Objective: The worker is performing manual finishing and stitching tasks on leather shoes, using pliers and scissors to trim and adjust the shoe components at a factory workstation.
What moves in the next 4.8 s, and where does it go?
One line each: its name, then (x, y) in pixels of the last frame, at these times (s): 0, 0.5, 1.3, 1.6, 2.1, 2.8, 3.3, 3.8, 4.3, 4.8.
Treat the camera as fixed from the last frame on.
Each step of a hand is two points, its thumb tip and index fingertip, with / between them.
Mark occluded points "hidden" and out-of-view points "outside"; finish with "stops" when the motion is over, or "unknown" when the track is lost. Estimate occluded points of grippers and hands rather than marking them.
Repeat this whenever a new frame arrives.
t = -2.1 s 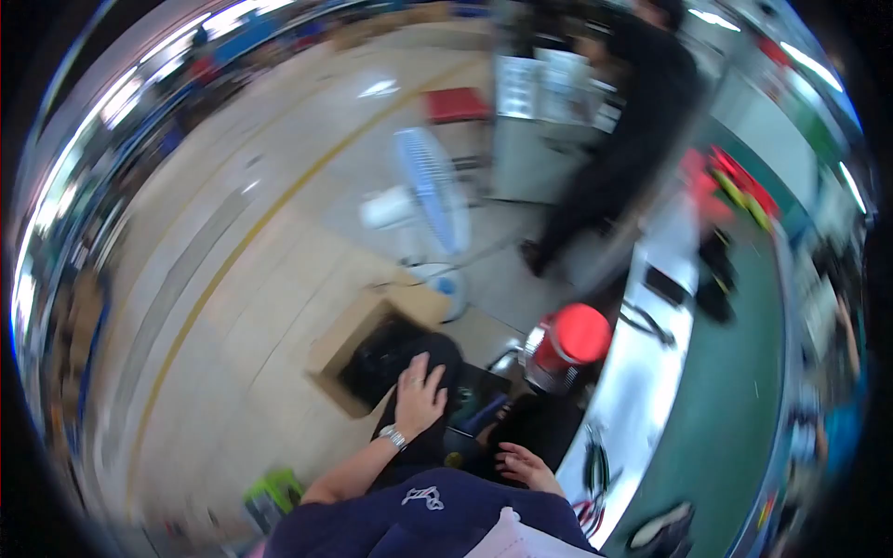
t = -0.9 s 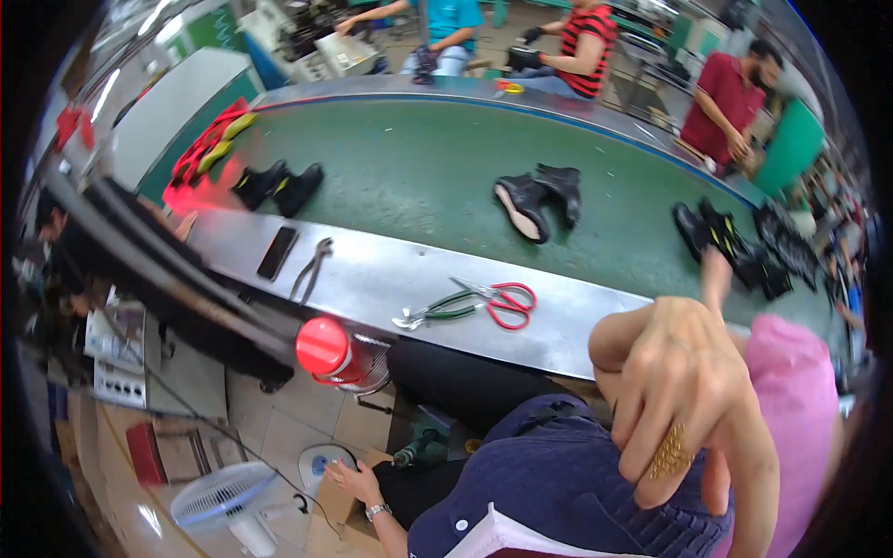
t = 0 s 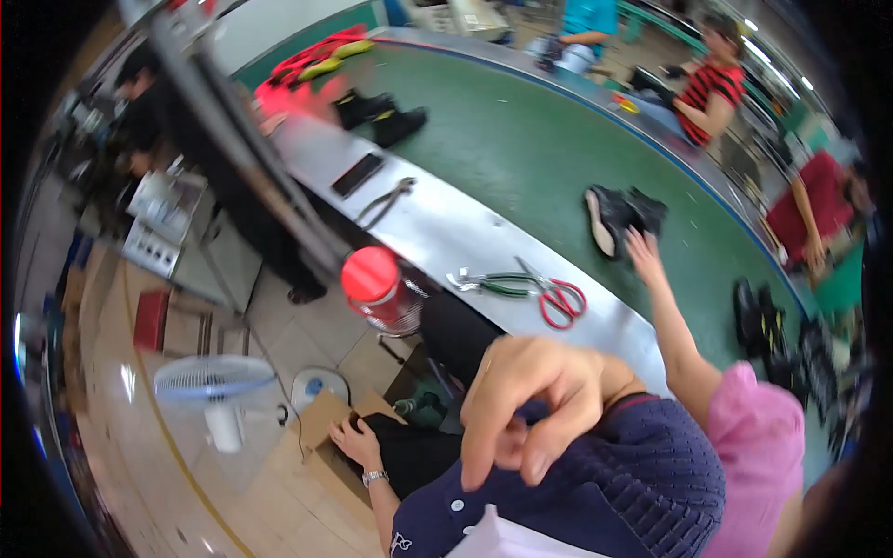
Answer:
black leather ankle boot: (399, 127) (399, 127) (409, 131) (401, 132) (472, 144) (414, 375) (392, 461) (429, 431) (424, 418) (432, 441)
green-handled pliers: (491, 283) (491, 283) (491, 283) (491, 283) (491, 283) (491, 283) (480, 279) (437, 385) (430, 391) (421, 410)
thin black tie strap: hidden hidden hidden hidden hidden hidden (387, 473) (407, 418) (406, 404) (402, 427)
left hand: (358, 423)/(345, 418) (358, 426)/(346, 424) (444, 523)/(445, 531) (447, 513)/(443, 519) (340, 467)/(333, 465) (456, 410)/(378, 369) (405, 473)/(380, 461) (413, 423)/(400, 417) (382, 401)/(373, 387) (377, 414)/(367, 403)
right hand: (543, 493)/(480, 477) (475, 475)/(452, 469) (387, 137)/(385, 120) (384, 132)/(388, 123) (457, 100)/(459, 104) (406, 278)/(401, 282) (489, 286)/(482, 268) (445, 388)/(419, 369) (422, 401)/(404, 386) (427, 417)/(402, 398)

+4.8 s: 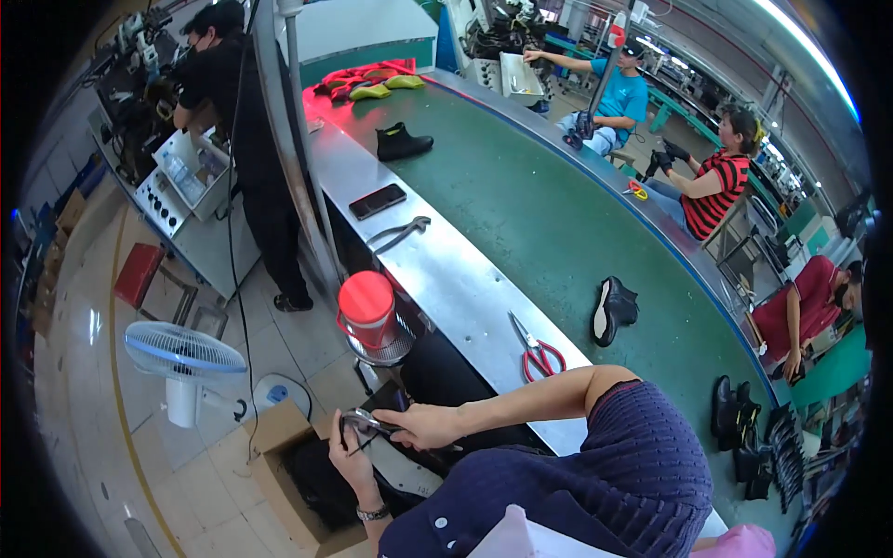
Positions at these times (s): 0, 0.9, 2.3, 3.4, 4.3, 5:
black leather ankle boot: (393, 463) (399, 449) (395, 449) (397, 450) (387, 448) (394, 393)
green-handled pliers: (391, 430) (387, 412) (457, 319) (482, 331) (482, 331) (494, 319)
red-handled scissors: (536, 353) (536, 353) (536, 353) (412, 451) (526, 357) (509, 371)
thin black tie strap: (366, 444) (375, 432) (368, 432) (372, 434) (256, 499) hidden
left hand: (344, 425)/(337, 412) (352, 432)/(350, 418) (347, 439)/(345, 413) (378, 449)/(351, 442) (269, 483)/(253, 476) (417, 382)/(398, 360)
right hand: (395, 438)/(373, 415) (414, 416)/(382, 395) (453, 338)/(457, 310) (450, 437)/(454, 467) (535, 356)/(539, 341) (481, 314)/(479, 307)

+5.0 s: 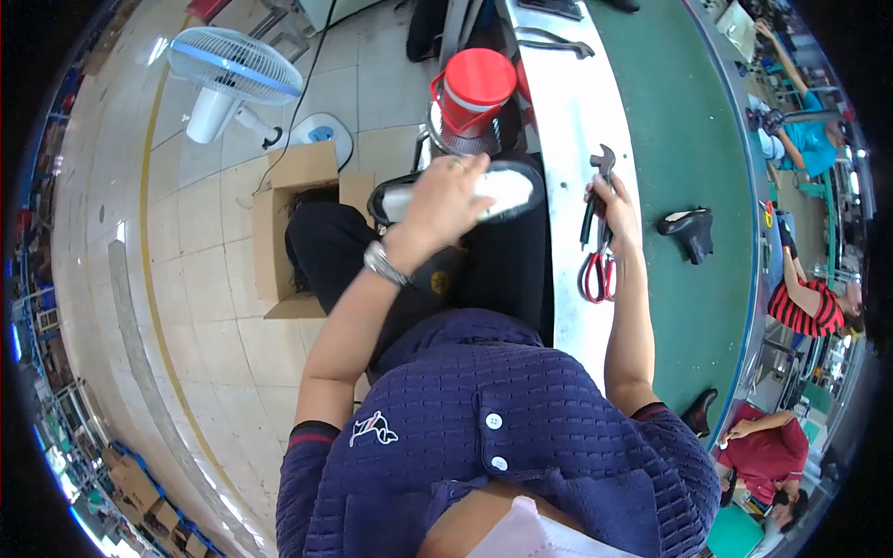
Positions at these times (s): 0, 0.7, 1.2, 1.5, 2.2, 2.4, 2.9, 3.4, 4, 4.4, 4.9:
black leather ankle boot: (458, 197) (459, 188) (454, 192) (449, 188) (450, 189) (450, 187) (445, 189) (442, 182) (435, 185) (443, 184) (387, 265)
green-handled pliers: (597, 195) (522, 196) (527, 170) (526, 151) (511, 170) (501, 175) (494, 165) (472, 184) (444, 175) (436, 189) (479, 261)
left hand: (487, 199)/(481, 163) (475, 208)/(463, 149) (467, 217)/(466, 168) (469, 214)/(466, 167) (469, 211)/(465, 168) (469, 209)/(463, 170) (440, 204)/(437, 166) (444, 211)/(439, 178) (415, 212)/(408, 176) (421, 226)/(386, 158) (399, 283)/(370, 246)
right hand: (591, 180)/(591, 173) (505, 204)/(491, 164) (526, 199)/(512, 152) (518, 176)/(517, 132) (507, 182)/(504, 136) (507, 190)/(499, 144) (497, 186)/(490, 130) (482, 203)/(459, 151) (456, 203)/(441, 150) (443, 209)/(432, 156) (473, 277)/(460, 230)

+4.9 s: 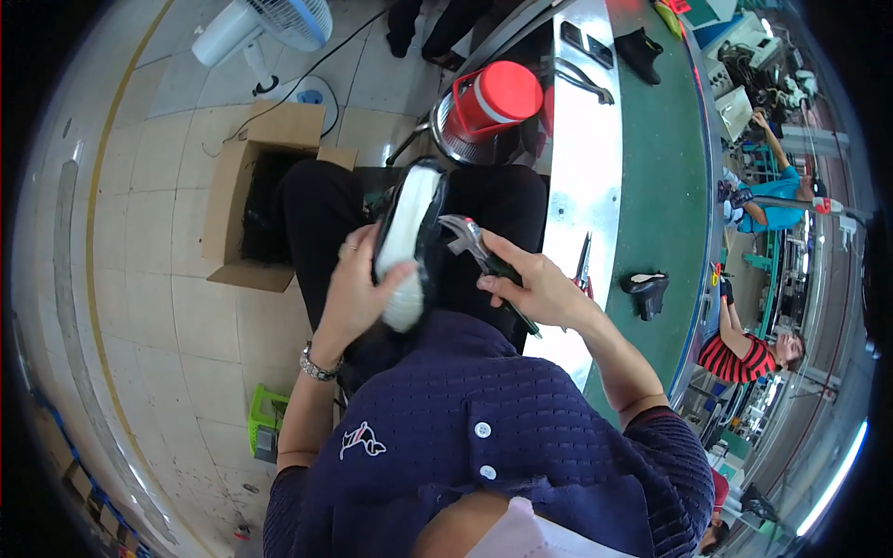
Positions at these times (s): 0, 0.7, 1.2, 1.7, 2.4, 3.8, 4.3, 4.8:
green-handled pliers: (491, 264) (445, 270) (457, 262) (439, 211) (450, 274) (396, 342) (405, 340) (432, 235)
left hand: (409, 268)/(379, 221) (393, 266)/(392, 234) (418, 228)/(409, 197) (421, 236)/(406, 204) (368, 245)/(395, 217) (430, 320)/(388, 228) (430, 327)/(392, 234) (420, 284)/(400, 223)
right hand: (489, 278)/(483, 229) (459, 293)/(420, 248) (479, 283)/(434, 241) (456, 224)/(424, 179) (474, 285)/(426, 260) (439, 321)/(377, 313) (450, 330)/(390, 323) (452, 244)/(412, 198)

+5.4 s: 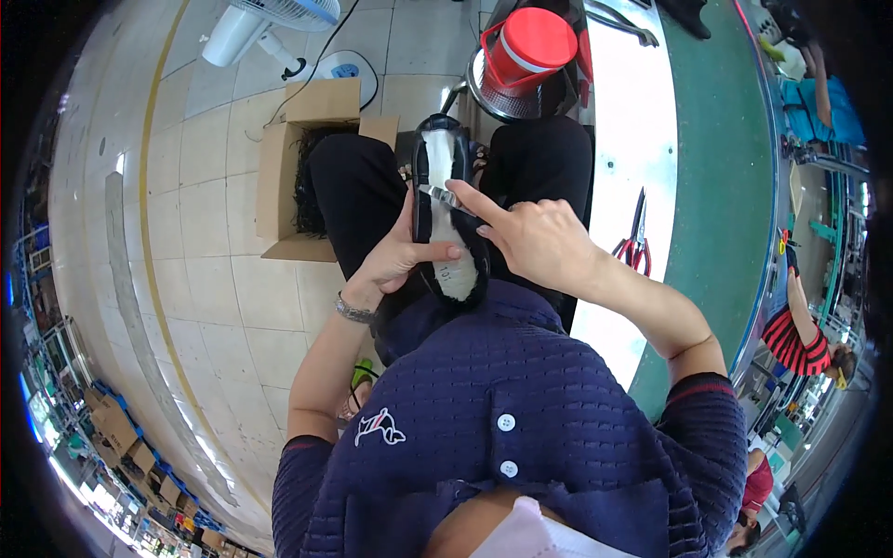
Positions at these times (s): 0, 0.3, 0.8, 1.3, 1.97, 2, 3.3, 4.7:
black leather ankle boot: (448, 212) (450, 213) (455, 163) (491, 167) (710, 240) (709, 243) (700, 273) (700, 273)
black leather ankle boot: (685, 15) (685, 15) (685, 15) (685, 15) (685, 15) (685, 15) (692, 31) (402, 168)
green-handled pliers: (469, 209) (477, 175) (620, 184) (635, 196) (635, 196) (635, 196) (635, 196) (617, 180)
left hand: (458, 257)/(432, 180) (456, 209)/(443, 172) (479, 244)/(414, 117) (510, 253)/(471, 129) (435, 151)/(404, 88) (402, 140)/(370, 88) (360, 131)/(339, 126) (401, 230)/(380, 179)
right hand: (492, 232)/(459, 177) (496, 201)/(475, 144) (610, 202)/(629, 177) (513, 249)/(530, 180) (701, 240)/(695, 249) (703, 242)/(695, 255) (692, 32)/(695, 34) (609, 194)/(625, 173)

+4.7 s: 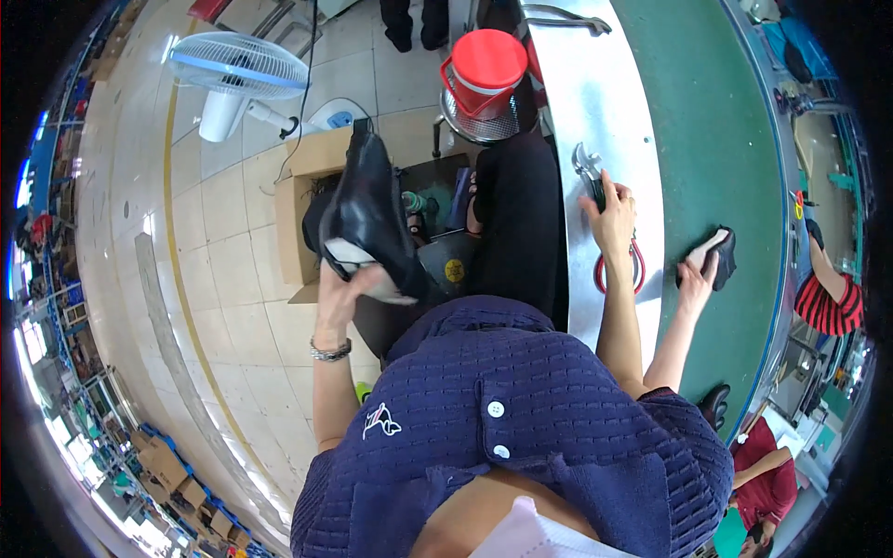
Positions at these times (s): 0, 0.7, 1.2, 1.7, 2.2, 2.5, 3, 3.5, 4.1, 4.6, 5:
black leather ankle boot: (371, 220) (422, 248) (428, 253) (425, 250) (428, 254) (431, 254) (425, 253) (427, 251) (414, 253) (411, 256) (418, 252)
green-handled pliers: (594, 184) (434, 229) (427, 221) (412, 235) (416, 230) (413, 225) (360, 215) (346, 192) (596, 154) (587, 171) (587, 171)
red-handled scissors: (621, 264) (621, 264) (621, 264) (621, 264) (621, 264) (621, 264) (621, 264) (621, 264) (621, 264) (610, 264) (492, 284)
left hand: (379, 273)/(359, 231) (398, 217)/(379, 191) (398, 189)/(394, 168) (394, 186)/(391, 165) (396, 185)/(393, 166) (399, 184)/(398, 168) (395, 184)/(392, 167) (394, 193)/(393, 171) (391, 178)/(398, 165) (384, 182)/(389, 164) (397, 239)/(380, 216)
right hand: (591, 199)/(604, 175) (453, 232)/(447, 189) (451, 228)/(441, 185) (439, 231)/(433, 185) (448, 227)/(441, 181) (460, 222)/(442, 183) (437, 197)/(396, 149) (420, 202)/(383, 153) (591, 169)/(618, 156) (601, 282)/(613, 274) (518, 319)/(490, 308)

